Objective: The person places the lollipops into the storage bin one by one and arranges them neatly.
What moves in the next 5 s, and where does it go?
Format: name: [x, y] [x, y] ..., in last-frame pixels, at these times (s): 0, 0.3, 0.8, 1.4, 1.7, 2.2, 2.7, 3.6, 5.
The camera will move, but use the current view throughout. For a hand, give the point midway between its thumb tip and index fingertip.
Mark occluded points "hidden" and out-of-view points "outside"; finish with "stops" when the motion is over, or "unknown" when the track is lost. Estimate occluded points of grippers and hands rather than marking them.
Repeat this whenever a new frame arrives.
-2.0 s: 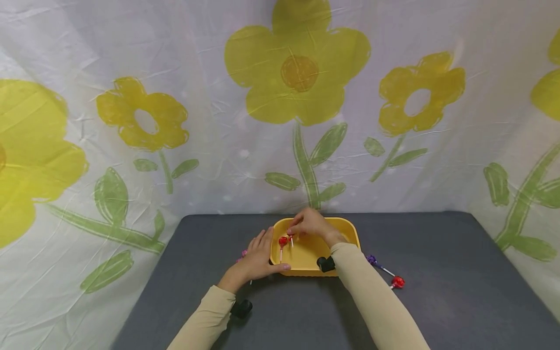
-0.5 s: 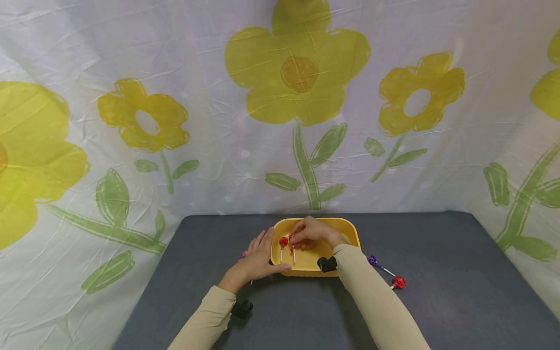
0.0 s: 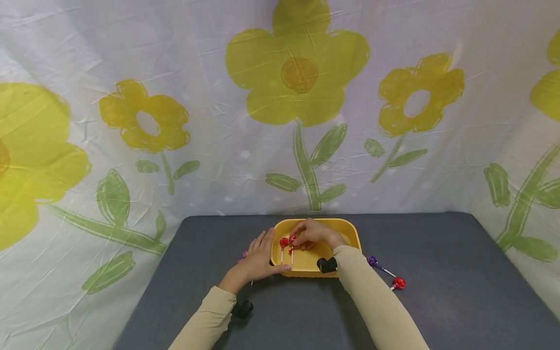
right hand: [287, 240] [286, 241] [286, 242] [287, 243] [289, 242] [298, 239] [317, 236] [376, 249] [387, 281]

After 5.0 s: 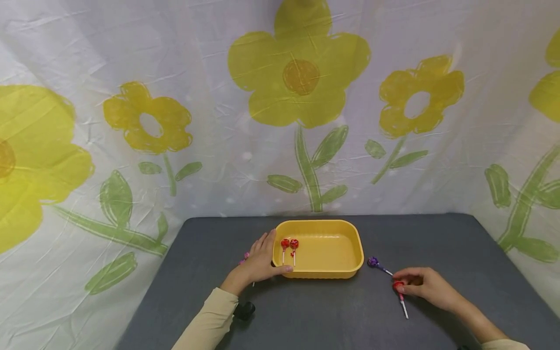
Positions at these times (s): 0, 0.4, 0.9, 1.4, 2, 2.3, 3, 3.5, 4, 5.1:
red lollipop: [401, 294] [401, 293] [397, 290] [396, 287] [390, 277] [387, 272] [381, 264] [365, 250] [352, 240] [326, 231]
right hand: [389, 281] [389, 283] [386, 279] [385, 276] [379, 267] [376, 262] [369, 255] [354, 245] [340, 235] [315, 226]

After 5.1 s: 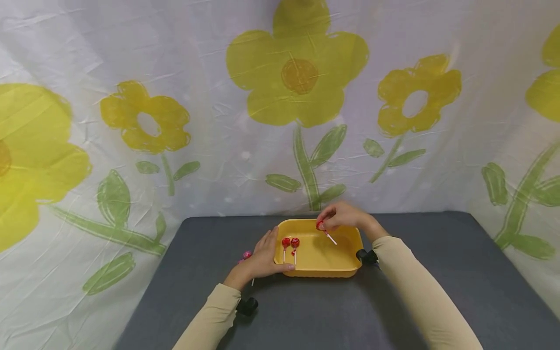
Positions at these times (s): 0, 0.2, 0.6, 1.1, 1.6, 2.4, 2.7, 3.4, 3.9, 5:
red lollipop: [325, 230] [321, 232] [318, 230] [314, 230] [313, 232] [309, 236] [310, 237] [308, 242] [307, 245] [306, 247]
right hand: [314, 225] [311, 226] [308, 224] [305, 223] [304, 226] [301, 230] [302, 232] [300, 236] [299, 239] [300, 241]

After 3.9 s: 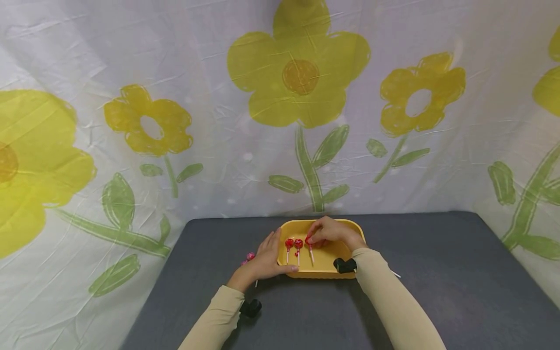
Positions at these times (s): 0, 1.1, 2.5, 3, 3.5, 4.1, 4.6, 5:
right hand: [302, 240] [303, 242] [302, 243] [302, 242] [302, 242] [301, 242] [302, 246] [301, 252]

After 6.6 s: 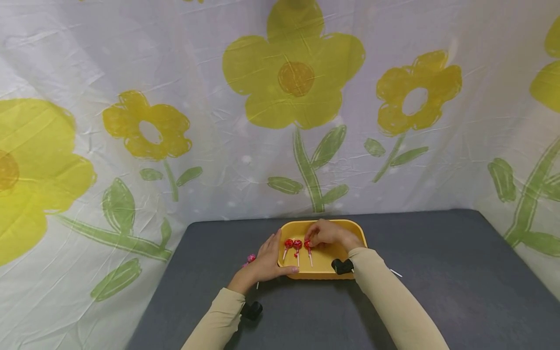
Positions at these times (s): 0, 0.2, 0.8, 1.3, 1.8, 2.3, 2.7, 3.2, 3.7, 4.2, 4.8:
right hand: [303, 242] [303, 242] [301, 241] [302, 241] [301, 241] [306, 236] [318, 231] [337, 230] [354, 229] [359, 234] [359, 239]

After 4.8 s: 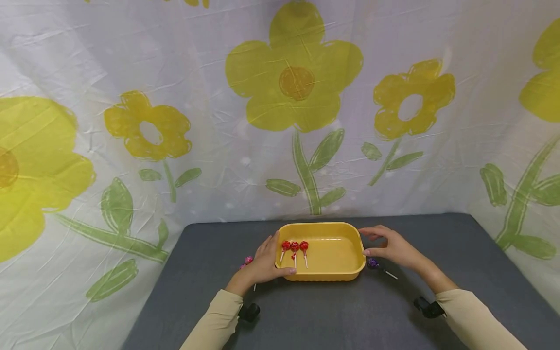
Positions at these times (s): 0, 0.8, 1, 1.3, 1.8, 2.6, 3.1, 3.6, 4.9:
purple lollipop: [377, 265] [377, 265] [377, 265] [377, 264] [378, 267] [382, 255] [375, 247] [358, 237] [329, 232]
right hand: [356, 241] [367, 254] [366, 257] [366, 260] [366, 263] [373, 247] [366, 238] [348, 230] [319, 224]

